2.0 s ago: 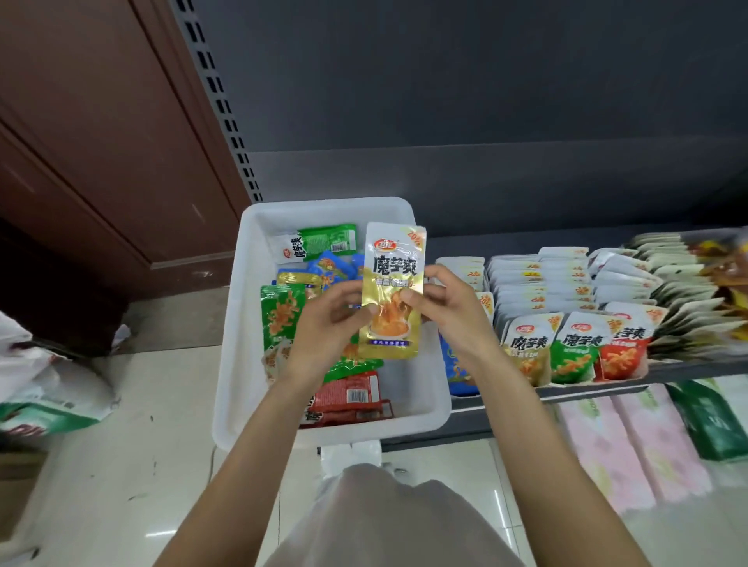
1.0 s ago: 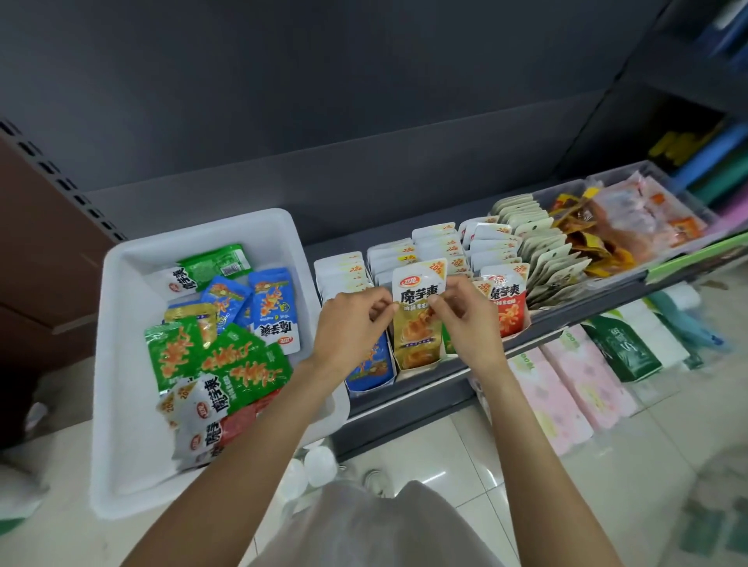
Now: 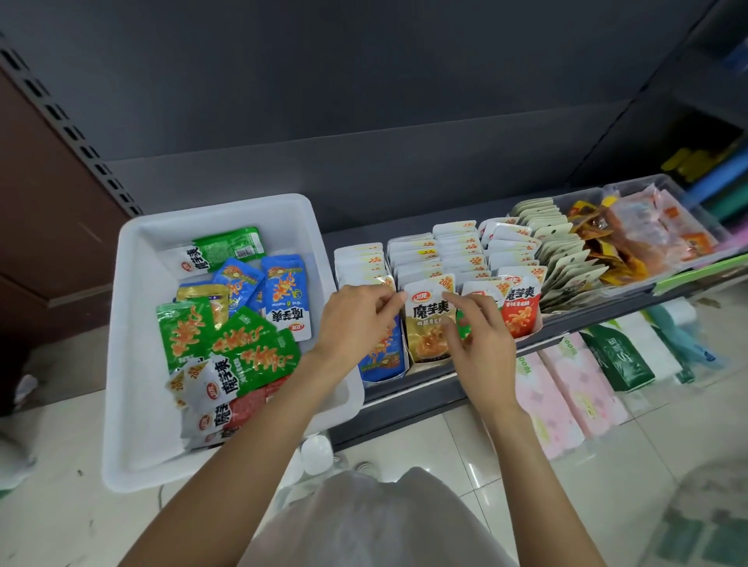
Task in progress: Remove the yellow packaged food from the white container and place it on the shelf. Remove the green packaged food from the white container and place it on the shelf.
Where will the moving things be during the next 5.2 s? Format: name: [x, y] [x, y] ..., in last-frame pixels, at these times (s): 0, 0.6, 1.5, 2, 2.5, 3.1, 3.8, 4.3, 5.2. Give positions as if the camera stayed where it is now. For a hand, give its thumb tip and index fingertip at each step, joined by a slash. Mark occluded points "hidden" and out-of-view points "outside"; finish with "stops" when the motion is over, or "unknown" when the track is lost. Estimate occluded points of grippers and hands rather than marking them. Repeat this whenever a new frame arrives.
yellow snack packet: [205, 296] [205, 296] [221, 259] [357, 274] [442, 316] [434, 317] stops
green snack packet: [187, 339] [187, 339] [187, 339] [187, 339] [187, 339] [187, 339] [242, 330] [253, 300] [488, 299]
left hand: [405, 288]/[393, 311] [230, 362]/[201, 324] [201, 282]/[216, 283] [342, 272]/[336, 294] [430, 312]/[428, 315] [406, 297]/[402, 303] [254, 391]/[237, 334] [245, 307]/[235, 282] [459, 350]/[461, 324]
right hand: [448, 316]/[446, 292] [234, 326]/[210, 300] [271, 273]/[283, 242] [365, 294]/[377, 265] [457, 323]/[454, 316] [451, 330]/[460, 320] [271, 379]/[253, 340] [267, 299]/[271, 282] [493, 292]/[502, 254]

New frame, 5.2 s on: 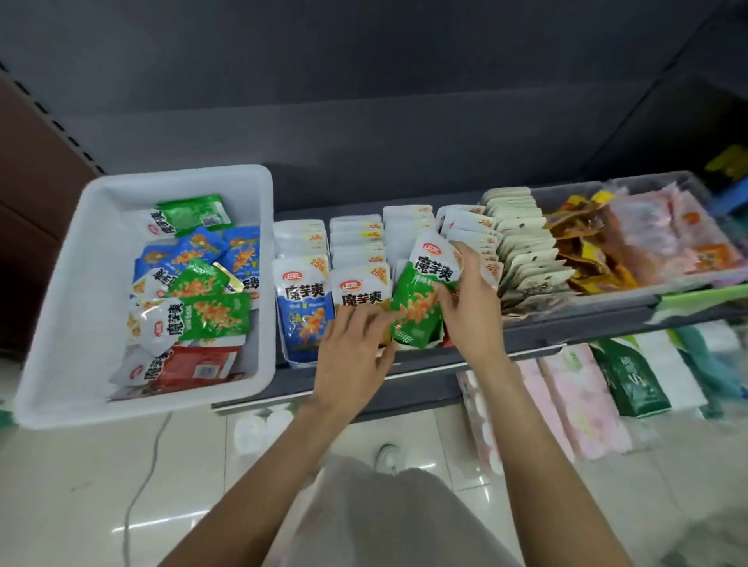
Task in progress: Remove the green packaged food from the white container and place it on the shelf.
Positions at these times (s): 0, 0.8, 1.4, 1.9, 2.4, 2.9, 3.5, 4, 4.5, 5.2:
green snack packet: [423, 290] [417, 306] [416, 309] [416, 309] [416, 309] hidden hidden hidden hidden hidden
green snack packet: [195, 319] [195, 319] [195, 319] [175, 319] [184, 260] [333, 275] [417, 302] stops
green snack packet: [187, 289] [187, 289] [187, 289] [187, 289] [187, 289] [187, 289] [187, 289] [187, 289] [187, 289] [168, 296]
left hand: [389, 342]/[394, 314] [401, 349]/[407, 319] [387, 351]/[393, 329] [148, 349]/[126, 320] [141, 287]/[135, 268] [276, 319]/[279, 285] [390, 344]/[393, 318] [407, 331]/[396, 287] [419, 331]/[409, 292] [138, 309]/[132, 295]
right hand: [435, 284]/[445, 243] [431, 295]/[440, 285] [443, 306]/[448, 293] [180, 331]/[169, 303] [173, 260]/[190, 249] [332, 277]/[347, 246] [425, 302]/[426, 280] [427, 299]/[447, 285] [449, 296]/[459, 281] [172, 293]/[163, 270]

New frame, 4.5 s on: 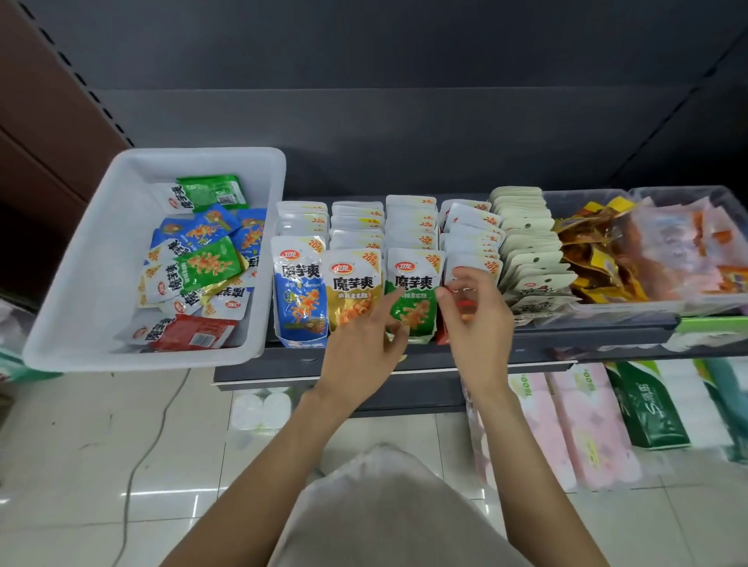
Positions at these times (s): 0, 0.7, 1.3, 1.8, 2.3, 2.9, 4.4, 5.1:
green snack packet: [199, 269] [177, 265] [189, 238] [197, 223] [436, 284] [414, 303] [392, 295] [392, 295]
green snack packet: [202, 193] [202, 193] [202, 193] [202, 193] [202, 193] [202, 193] [191, 199] [184, 244]
left hand: [407, 320]/[402, 282] [147, 274]/[144, 261] [165, 250]/[175, 249] [179, 212]/[191, 220] [425, 249]/[422, 234] [399, 272]/[394, 270] [184, 257]/[179, 235] [163, 230]/[171, 230]
right hand: [442, 288]/[453, 274] [179, 262]/[174, 239] [189, 236]/[203, 229] [207, 276]/[212, 259] [449, 314]/[449, 319] [429, 318]/[440, 322] [217, 214]/[207, 206] [190, 236]/[199, 217]

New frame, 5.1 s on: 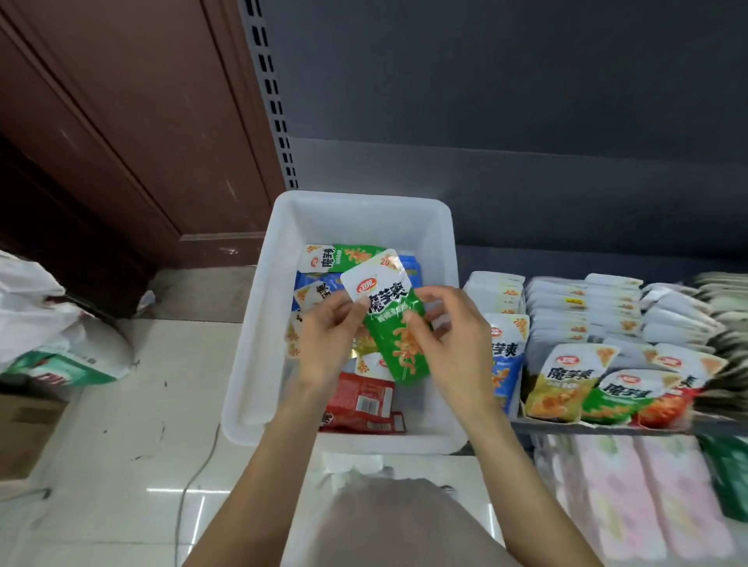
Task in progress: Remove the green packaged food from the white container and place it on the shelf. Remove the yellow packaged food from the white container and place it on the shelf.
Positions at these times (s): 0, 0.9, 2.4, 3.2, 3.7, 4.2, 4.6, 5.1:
green snack packet: [390, 316] [641, 401] [622, 405] stops
red snack packet: [354, 396] [354, 396] [339, 380] [382, 326] [543, 402] outside [674, 398] [675, 392]
left hand: [367, 297]/[374, 298] [638, 404]/[634, 363] [340, 393]/[341, 342] [362, 317]/[354, 302] [519, 404]/[549, 364] [667, 448]/[661, 429] [646, 454]/[650, 415] [655, 446]/[649, 429]
right hand: [404, 311]/[414, 290] [641, 393]/[646, 387] [346, 402]/[347, 353] [405, 337]/[399, 330] [584, 389]/[601, 342] outside [701, 374]/[691, 365] outside

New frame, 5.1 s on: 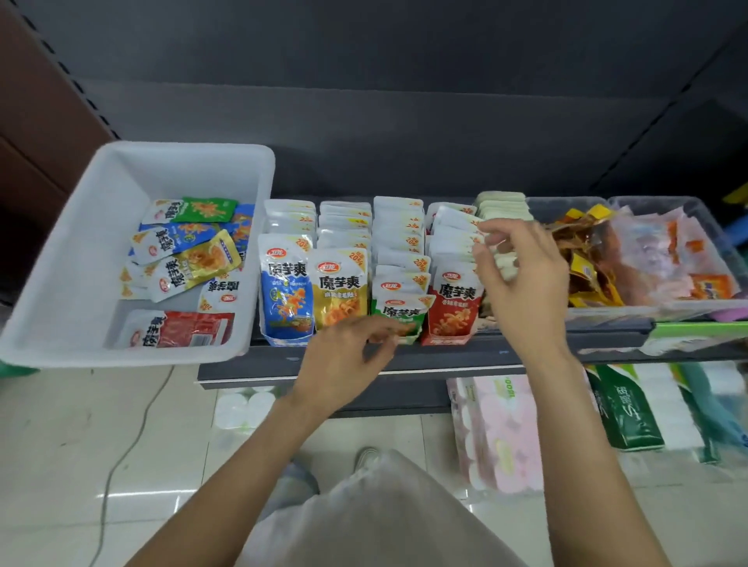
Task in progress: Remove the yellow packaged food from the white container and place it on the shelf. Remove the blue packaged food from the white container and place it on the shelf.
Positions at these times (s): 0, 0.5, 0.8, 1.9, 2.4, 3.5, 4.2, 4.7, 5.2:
yellow snack packet: [194, 265] [194, 265] [185, 269] [313, 252] [336, 297] [321, 300] stops
blue snack packet: [242, 230] [242, 230] [242, 230] [242, 230] [242, 230] [242, 230] [242, 230] [227, 267] [193, 223]
left hand: [394, 335]/[401, 324] [126, 287]/[122, 262] [170, 292]/[161, 249] [292, 237]/[274, 228] [317, 283]/[310, 276] [155, 282]/[154, 272] [180, 258]/[180, 236] [214, 303]/[197, 269] [143, 225]/[145, 202]
right hand: [480, 243]/[482, 226] [157, 275]/[151, 257] [197, 268]/[196, 235] [333, 293]/[337, 277] [364, 323]/[364, 325] [189, 293]/[187, 289] [207, 283]/[217, 259] [225, 276]/[206, 255] [175, 225]/[188, 210]

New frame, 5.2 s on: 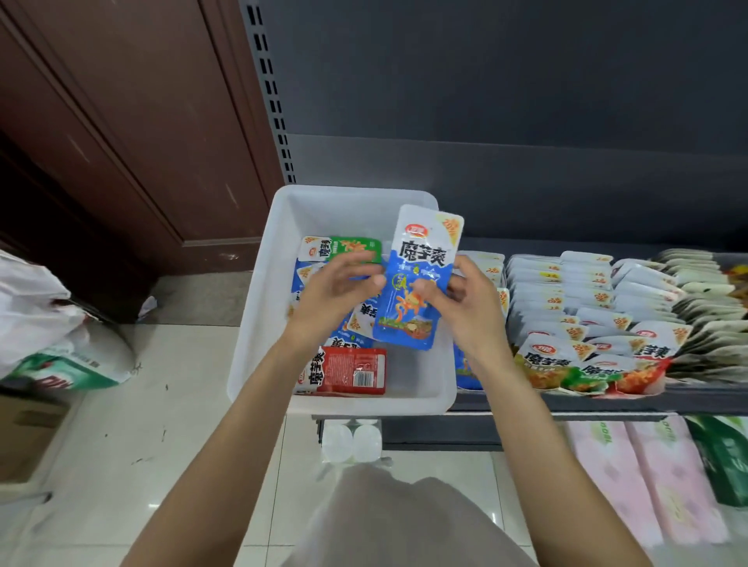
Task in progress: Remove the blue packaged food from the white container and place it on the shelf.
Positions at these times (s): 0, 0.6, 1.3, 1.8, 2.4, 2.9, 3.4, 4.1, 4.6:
blue snack packet: [417, 277] [482, 337] [484, 321] [484, 321] [484, 321] [484, 321] hidden hidden hidden
blue snack packet: [363, 313] [363, 313] [363, 313] [380, 300] [371, 261] [491, 306] [482, 343] [482, 331] [482, 331]
blue snack packet: hidden [355, 331] [355, 331] [355, 331] [355, 331] [355, 331] [355, 331] [350, 320] [351, 273]
left hand: [384, 280]/[380, 257] [467, 331]/[455, 317] [357, 296]/[350, 284] [360, 328]/[350, 303] [360, 272]/[351, 253] [481, 321]/[472, 304] [468, 312]/[464, 296] [334, 323]/[324, 291] [330, 283]/[318, 260]
right hand: [413, 281]/[426, 267] [513, 301]/[510, 292] [431, 287]/[418, 278] [372, 306]/[351, 289] [390, 244]/[403, 247] [521, 276]/[523, 269] [505, 294]/[504, 290] [351, 310]/[361, 288] [388, 261]/[389, 249]

